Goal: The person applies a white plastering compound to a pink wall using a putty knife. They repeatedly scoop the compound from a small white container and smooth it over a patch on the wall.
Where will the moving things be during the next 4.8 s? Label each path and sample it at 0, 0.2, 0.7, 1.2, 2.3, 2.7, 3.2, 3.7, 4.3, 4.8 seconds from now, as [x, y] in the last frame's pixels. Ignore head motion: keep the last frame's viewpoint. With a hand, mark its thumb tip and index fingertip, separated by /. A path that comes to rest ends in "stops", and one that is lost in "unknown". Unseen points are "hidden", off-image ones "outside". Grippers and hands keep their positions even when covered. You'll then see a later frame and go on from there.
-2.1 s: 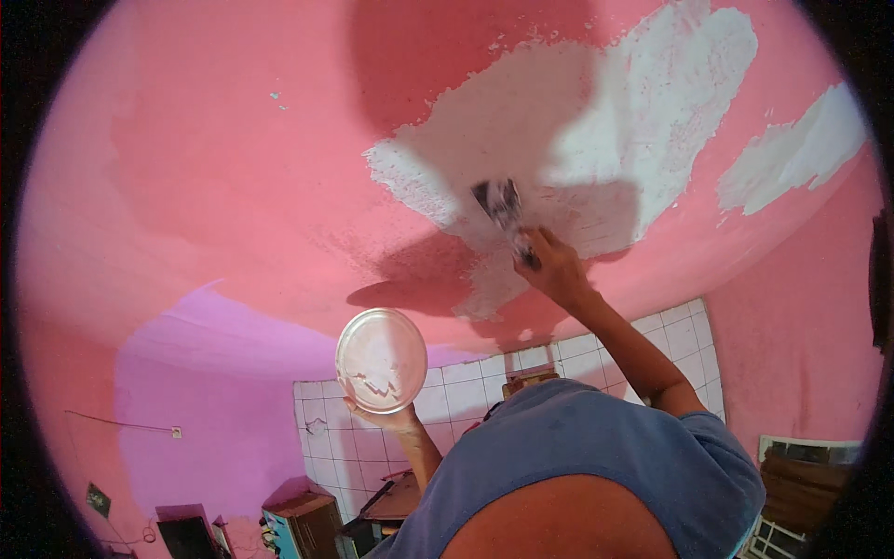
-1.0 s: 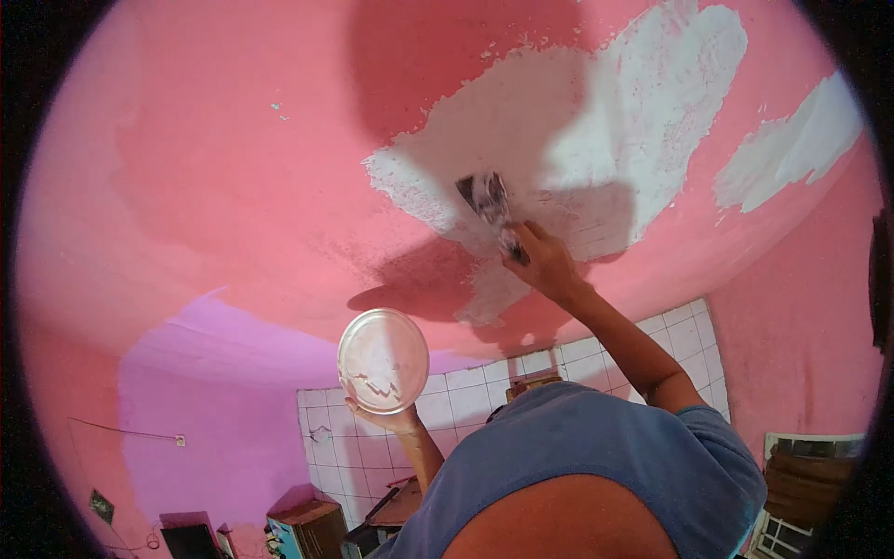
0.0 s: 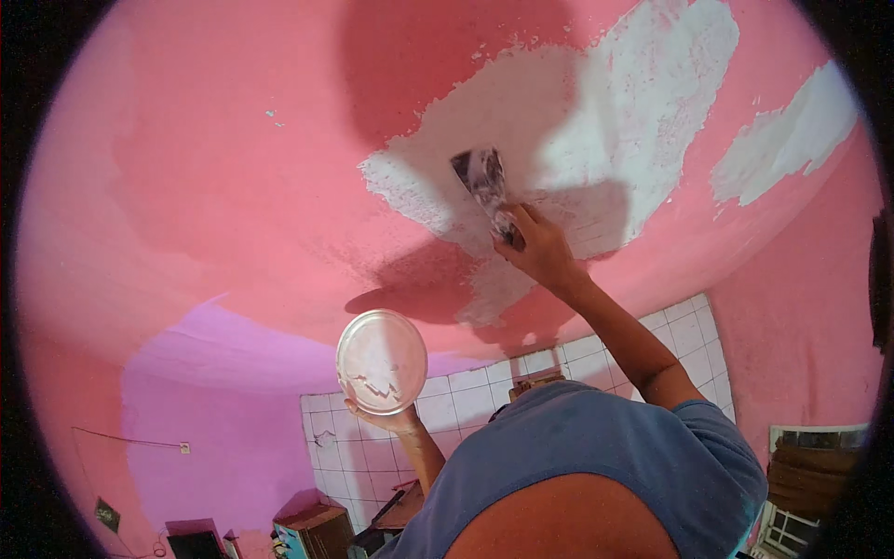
metal putty knife with black handle: [489, 193] [508, 229] [482, 228] [470, 231] [460, 202] [434, 182] [439, 193] [450, 205] [464, 214] [473, 242]
right hand: [500, 239]/[505, 210] [512, 270]/[517, 243] [495, 269]/[497, 243] [481, 272]/[483, 243] [483, 250]/[480, 218] [464, 242]/[459, 207] [468, 250]/[463, 216] [476, 258]/[472, 225] [482, 262]/[481, 232] [490, 282]/[486, 252]

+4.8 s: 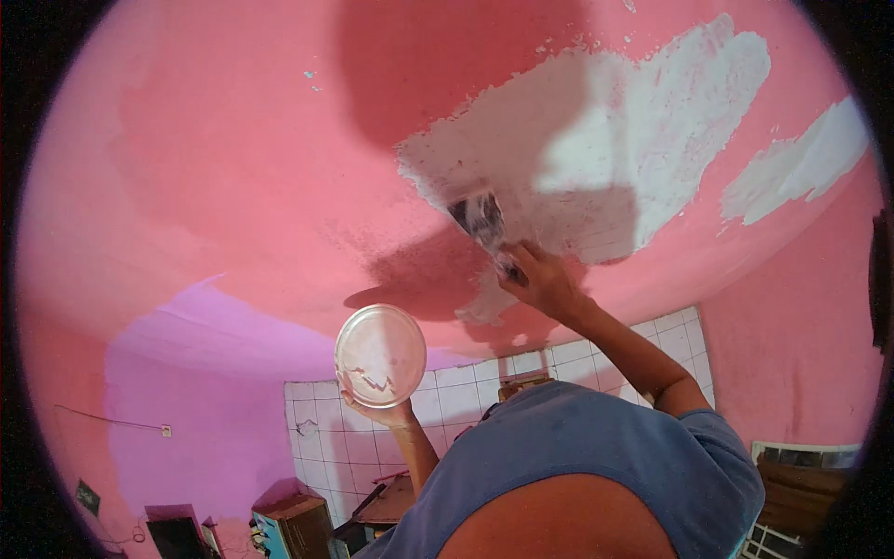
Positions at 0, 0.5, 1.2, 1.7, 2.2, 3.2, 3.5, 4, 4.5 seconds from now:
metal putty knife with black handle: [490, 235] [507, 224] [511, 230] [511, 241] [509, 243] [469, 184] [460, 158] [465, 149] [468, 150]
right hand: [504, 277]/[503, 246] [516, 270]/[518, 240] [522, 270]/[523, 243] [520, 280]/[521, 253] [518, 279]/[518, 251] [486, 233]/[489, 199] [479, 223]/[480, 187] [486, 214]/[489, 175] [488, 214]/[491, 177]

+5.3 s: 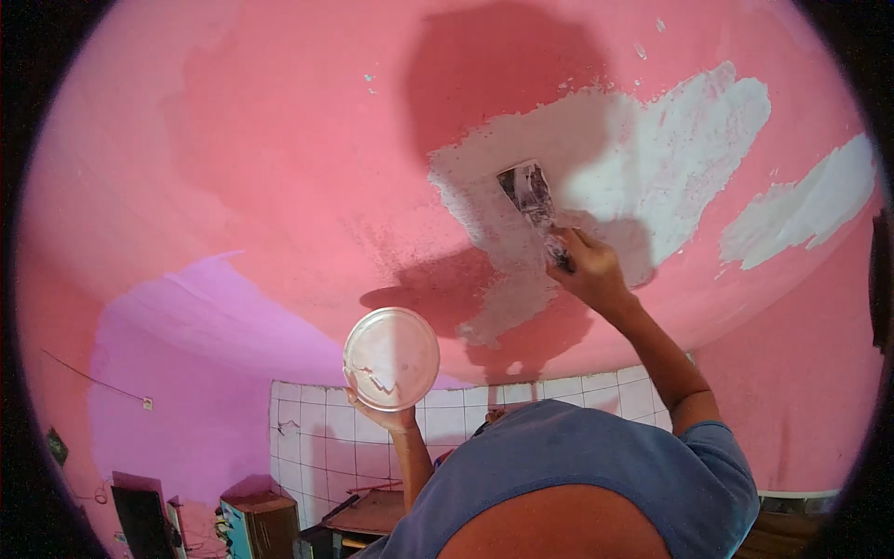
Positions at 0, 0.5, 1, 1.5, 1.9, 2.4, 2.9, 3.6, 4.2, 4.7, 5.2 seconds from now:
metal putty knife with black handle: [538, 211] [629, 62] [492, 129] [498, 61] [498, 89] [476, 101] [435, 38] [487, 140] [497, 102] [522, 91] [538, 92]
round white plastic container lid: [391, 359] [407, 351] [452, 349] [451, 347] [456, 344] [462, 341] [461, 342] [461, 344] hidden hidden [471, 350]
left hand: [346, 392]/[355, 360] [353, 386]/[364, 353] [401, 369]/[420, 336] [400, 369]/[421, 337] unknown
right hand: [552, 264]/[554, 229] [704, 103]/[681, 63] [520, 103]/[482, 114] [546, 22]/[471, 40] [547, 48]/[474, 63] [522, 48]/[452, 72] [476, 19]/[414, 25] [523, 97]/[475, 120] [538, 77]/[477, 91] [573, 56]/[512, 68] [583, 68]/[522, 76]

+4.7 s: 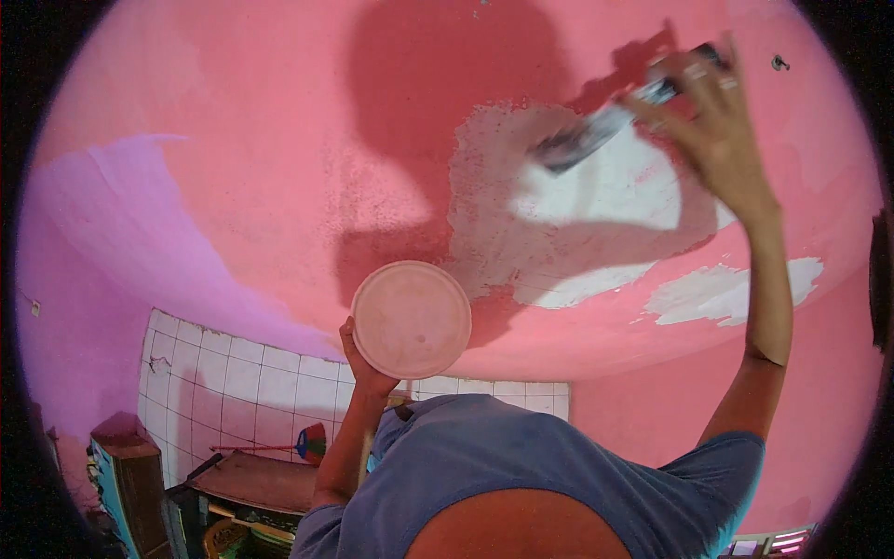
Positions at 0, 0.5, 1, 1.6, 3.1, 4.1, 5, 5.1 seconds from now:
metal putty knife with black handle: [623, 112] [623, 117] [733, 82] [647, 146] [707, 177] [680, 222] [780, 185] [722, 199]
round white plastic container lid: hidden [415, 322] hidden hidden [432, 324] [439, 325] stops
right hand: [673, 113]/[634, 92] [665, 122]/[623, 100] [776, 105]/[742, 67] [684, 155]/[645, 131] [749, 194]/[726, 167] [715, 233]/[691, 210] [799, 207]/[787, 178] [755, 214]/[738, 190]

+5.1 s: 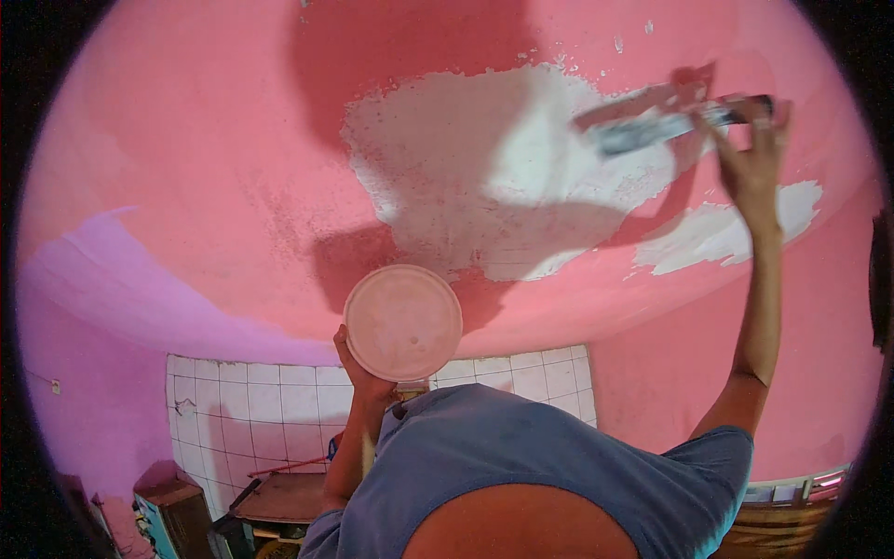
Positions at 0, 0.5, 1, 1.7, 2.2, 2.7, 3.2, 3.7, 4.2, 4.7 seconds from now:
metal putty knife with black handle: [682, 124] [648, 100] [626, 185] [758, 89] [634, 178] [761, 93] [649, 194] [760, 139] [646, 190] [761, 134]
round white plastic container lid: [402, 323] [402, 324] [411, 322] [423, 320] [424, 321] [421, 320] [429, 320] [428, 323] [434, 326] [426, 326]
left hand: [344, 333]/[368, 304] [364, 342]/[359, 311] [357, 325]/[381, 303] [398, 333]/[384, 302] [365, 319]/[391, 298] [361, 319]/[392, 298] [369, 317]/[402, 295] [369, 324]/[400, 299] [372, 335]/[399, 303] [365, 328]/[395, 303]
right hand: [728, 136]/[697, 109] [694, 108]/[654, 82] [663, 188]/[629, 173] [793, 112]/[774, 81] [662, 183]/[629, 170] [795, 112]/[774, 81] [678, 196]/[653, 182] [786, 161]/[774, 137] [670, 196]/[646, 181] [782, 161]/[768, 130]

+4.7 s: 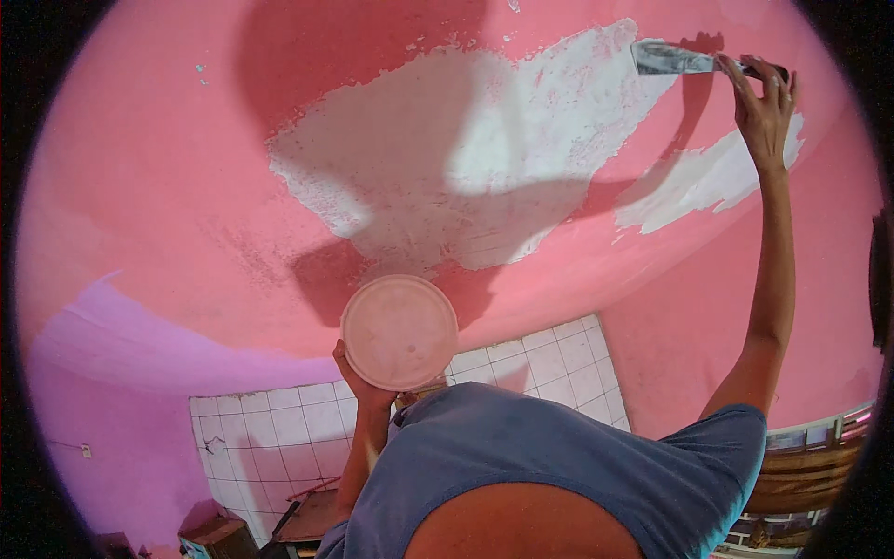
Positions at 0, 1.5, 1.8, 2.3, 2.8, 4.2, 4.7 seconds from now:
metal putty knife with black handle: [708, 63] [613, 146] [703, 156] [415, 286] [386, 231] [397, 255] [372, 260]
round white plastic container lid: [400, 331] [410, 329] [401, 330] [319, 345] [308, 355] [320, 343] [316, 340]
left hand: [341, 345]/[367, 315] [347, 336]/[377, 307] [363, 357]/[360, 321] [269, 379]/[280, 345] [260, 389]/[272, 354] [272, 364]/[287, 335] [264, 363]/[283, 335]
right hand: [740, 88]/[714, 57] [639, 155]/[625, 137] [689, 166]/[701, 155] [431, 308]/[435, 287] [399, 264]/[408, 243] [407, 279]/[414, 263] [392, 283]/[397, 266]

